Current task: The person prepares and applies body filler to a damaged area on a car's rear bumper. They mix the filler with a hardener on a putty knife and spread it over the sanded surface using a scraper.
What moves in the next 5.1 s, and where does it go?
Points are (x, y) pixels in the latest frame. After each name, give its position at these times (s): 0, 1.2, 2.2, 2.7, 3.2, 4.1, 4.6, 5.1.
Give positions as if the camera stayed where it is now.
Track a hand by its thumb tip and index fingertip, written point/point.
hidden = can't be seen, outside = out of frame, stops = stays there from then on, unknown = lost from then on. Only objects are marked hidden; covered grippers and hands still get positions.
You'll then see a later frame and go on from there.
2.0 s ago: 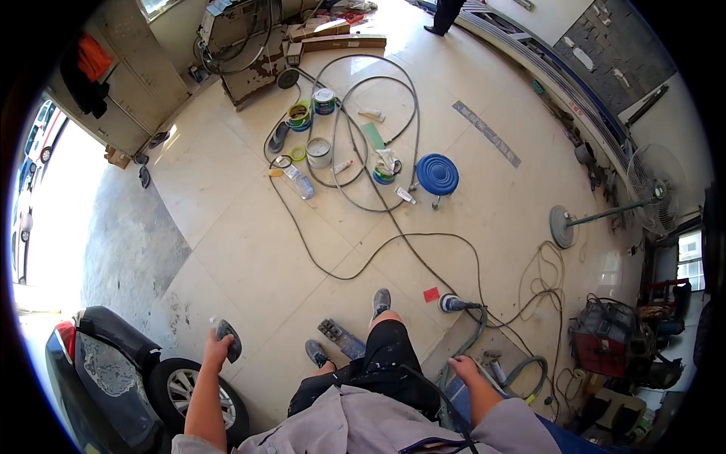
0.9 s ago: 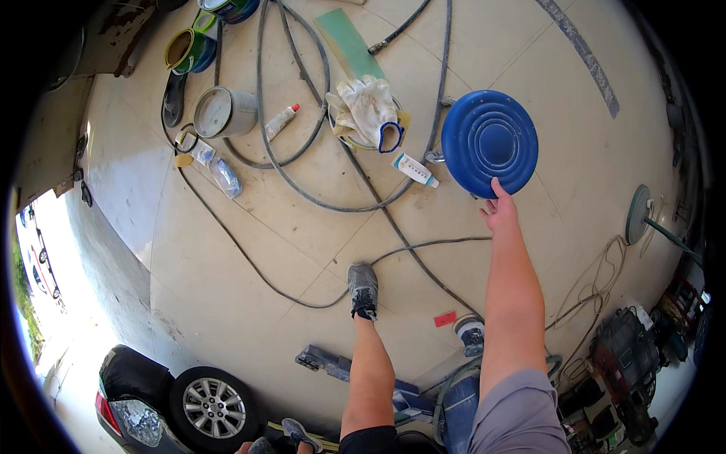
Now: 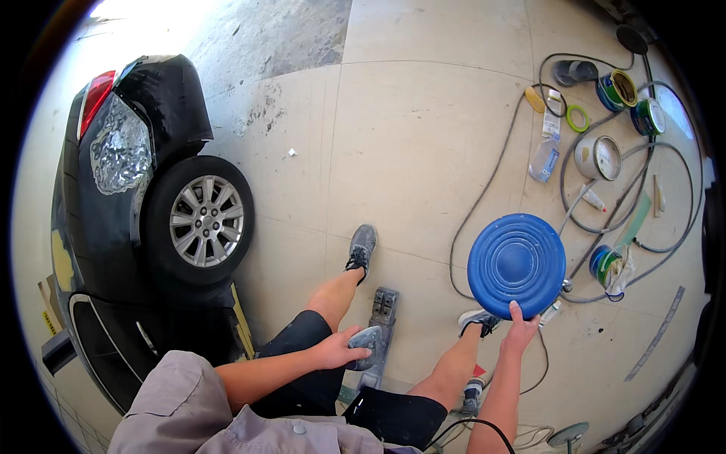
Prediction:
blue round rolling stool: (516, 267) (414, 224) (362, 214) (354, 209) (354, 210) (353, 211) (380, 213) (400, 225)
grey sanding block with purple pad: (365, 346) (276, 203) stops
green and blue body filler can: (605, 266) (605, 266) (605, 266) (597, 271) (601, 267) (583, 285) (421, 146) (319, 141)
white work gloves with blue cuffs: (619, 274) (619, 274) (619, 274) (614, 285) (619, 259) (590, 298) (440, 157) (325, 131)
left hand: (368, 354)/(365, 337) (255, 222)/(257, 233) (356, 226)/(362, 183) (349, 220)/(355, 179) (350, 209)/(352, 187) (356, 224)/(359, 178) (392, 226)/(389, 184) (399, 214)/(399, 194)
right hand: (515, 303)/(527, 299) (422, 227)/(431, 215) (611, 283)/(628, 292) (610, 284)/(612, 287) (618, 260)/(628, 255) (583, 304)/(590, 299) (431, 158)/(438, 152) (315, 131)/(333, 125)

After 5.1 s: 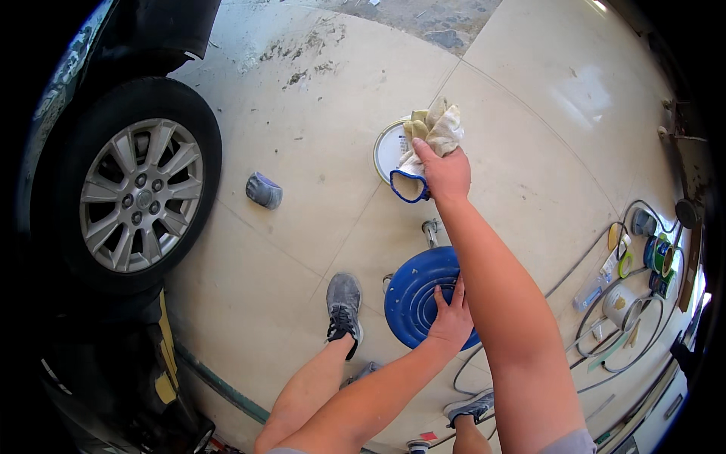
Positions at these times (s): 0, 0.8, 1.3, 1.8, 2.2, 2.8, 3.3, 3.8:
blue round rolling stool: (431, 299) (438, 299) (509, 287) (539, 294) (552, 301) (528, 297) (443, 293) (435, 300)
white and teal hardener tube: (521, 405) (521, 405) (517, 400) (586, 365) (580, 377) (582, 387) (627, 370) outside
long green plastic spreader: (610, 350) (610, 350) (610, 350) (611, 352) (600, 373) (620, 363) (662, 251) outside
left hand: (468, 314)/(478, 288) (423, 310)/(462, 268) (487, 278)/(534, 246) (516, 292)/(565, 258) (530, 310)/(570, 267) (524, 317)/(545, 267) (460, 313)/(478, 287) (457, 289)/(465, 270)
right hand: (417, 140)/(438, 143) (537, 378)/(536, 379) (513, 396)/(513, 401) (587, 357)/(585, 362) (580, 367)/(578, 369) (575, 377)/(577, 379) (605, 362)/(617, 358) (488, 59)/(506, 48)

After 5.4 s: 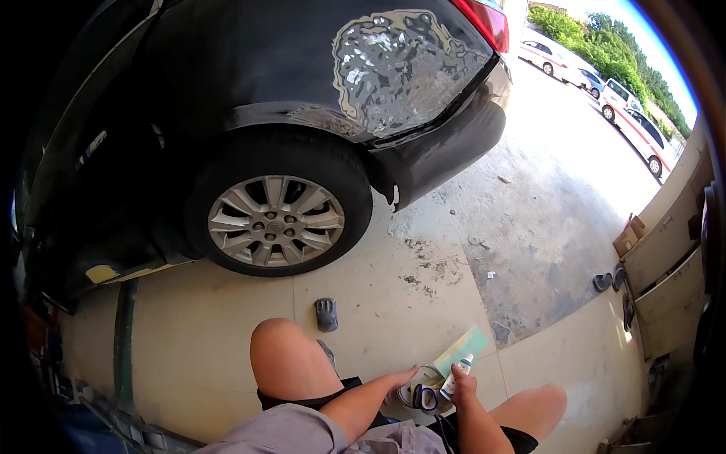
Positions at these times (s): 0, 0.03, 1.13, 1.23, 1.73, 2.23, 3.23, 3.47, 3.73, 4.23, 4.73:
white and teal hardener tube: (456, 377) (452, 377) (407, 304) (403, 306) (418, 305) (387, 268) (401, 279) stops
long green plastic spreader: (462, 351) (459, 352) (397, 270) (394, 273) (401, 268) (311, 233) (336, 258) stops
yellow plastic scraper: (417, 379) (415, 378) (368, 309) (367, 309) (368, 310) (357, 301) (363, 298) (362, 292) (366, 298) (363, 301) (360, 303)
stained metal putty knife: hidden hidden (379, 309) (376, 311) (380, 311) (373, 300) (377, 300) (377, 293) (381, 300) stops
left hand: (422, 367)/(401, 378) (418, 365)/(397, 377) (350, 294)/(356, 311) (348, 294)/(354, 309) (349, 294)/(347, 306) (317, 256)/(318, 249) (327, 273)/(322, 265) (306, 270)/(300, 266) (314, 263)/(311, 260) (305, 267)/(302, 256) (371, 347)/(375, 341)
right hand: (453, 364)/(453, 365) (449, 365)/(449, 366) (398, 291)/(400, 295) (393, 293)/(396, 296) (405, 304)/(408, 304) (379, 268)/(384, 270) (384, 300)/(386, 288) (363, 316)/(364, 299) (358, 332)/(359, 317) (360, 329)/(358, 313) (418, 335)/(418, 327)

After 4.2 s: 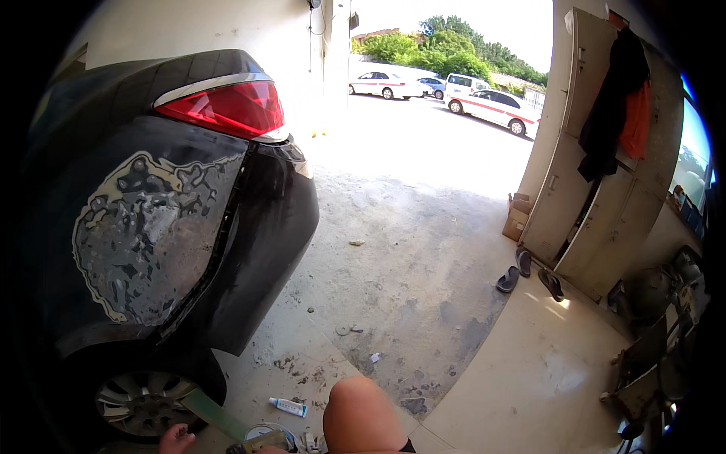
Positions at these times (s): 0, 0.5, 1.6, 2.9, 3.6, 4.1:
grey sanding block with purple pad: outside outside hidden outside (208, 451) (129, 367)
left hand: (191, 437)/(185, 426) outside outside outside outside/(197, 449) (144, 387)/(120, 362)
right hand: outside outside outside (257, 446)/(240, 422) outside/(243, 441) (187, 346)/(177, 323)

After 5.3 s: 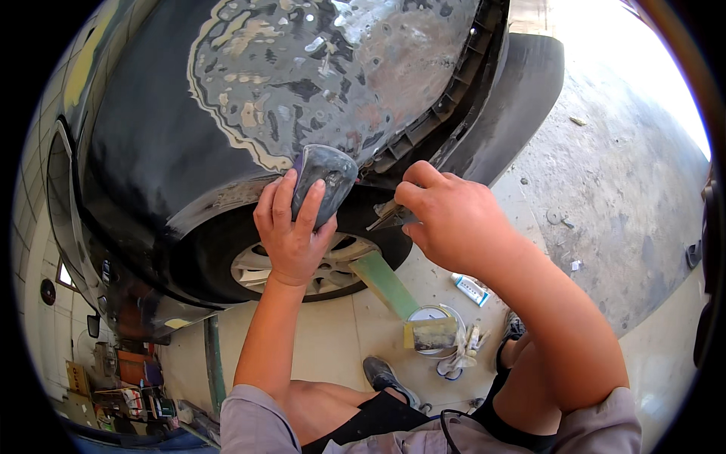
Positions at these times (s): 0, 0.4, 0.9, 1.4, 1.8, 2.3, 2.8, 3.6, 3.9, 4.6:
grey sanding block with purple pad: (322, 185) (305, 202) (291, 273) (348, 313) (381, 322) (371, 314) (359, 316) (346, 328) (353, 323) (355, 319)
loose black rear bumper: (510, 119) (512, 121) (492, 121) stops
left hand: (323, 210)/(320, 185) (304, 221)/(303, 202) (307, 293)/(274, 266) (307, 313)/(347, 291) (346, 319)/(376, 307) (355, 315)/(357, 293) (336, 311)/(346, 295) (345, 323)/(356, 301) (345, 318)/(363, 295) (352, 316)/(363, 293)
right hand: (416, 224)/(413, 205) (418, 231)/(415, 208) (411, 256)/(395, 212) (377, 354)/(391, 305) (371, 342)/(393, 316) (372, 330)/(397, 303) (373, 293)/(376, 309) (350, 318)/(365, 296) (358, 313)/(369, 293) (359, 309)/(369, 290)

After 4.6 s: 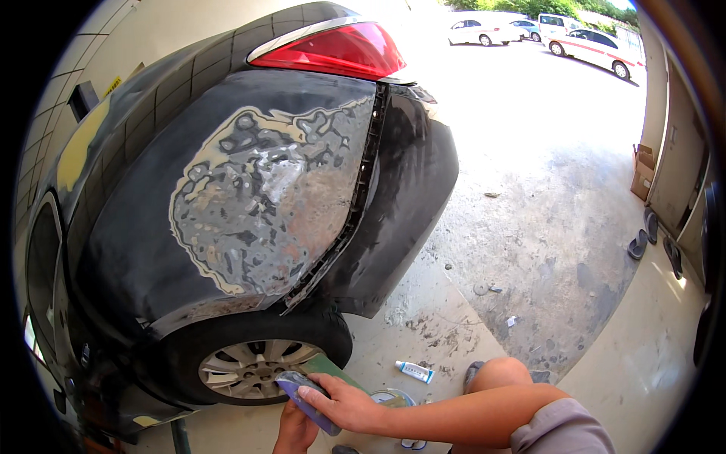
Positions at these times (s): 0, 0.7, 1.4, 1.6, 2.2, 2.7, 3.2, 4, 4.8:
grey sanding block with purple pad: (306, 401) (323, 396) (513, 300) hidden hidden hidden hidden hidden hidden
yellow plastic scraper: (368, 417) (368, 417) (368, 417) (368, 417) (385, 407) (373, 407) (308, 357) (333, 391) (331, 389)
stained metal putty knife: (388, 410) (388, 410) (388, 410) (388, 410) (397, 406) (386, 410) (316, 363) (322, 378) (326, 376)
left hand: (304, 399)/(311, 382) (313, 395)/(324, 387) (272, 380)/(272, 369) (303, 392)/(310, 389) (387, 406)/(368, 405) (381, 408)/(373, 404) (317, 379)/(313, 364) (320, 382)/(338, 379) (332, 388)/(337, 376)
right hand: (304, 388)/(314, 378) (312, 382)/(326, 375) (506, 290)/(510, 286) (531, 383)/(543, 378) (543, 329)/(548, 324) (354, 349)/(358, 325) (344, 357)/(348, 362) (341, 377)/(342, 378) (336, 376)/(336, 366)

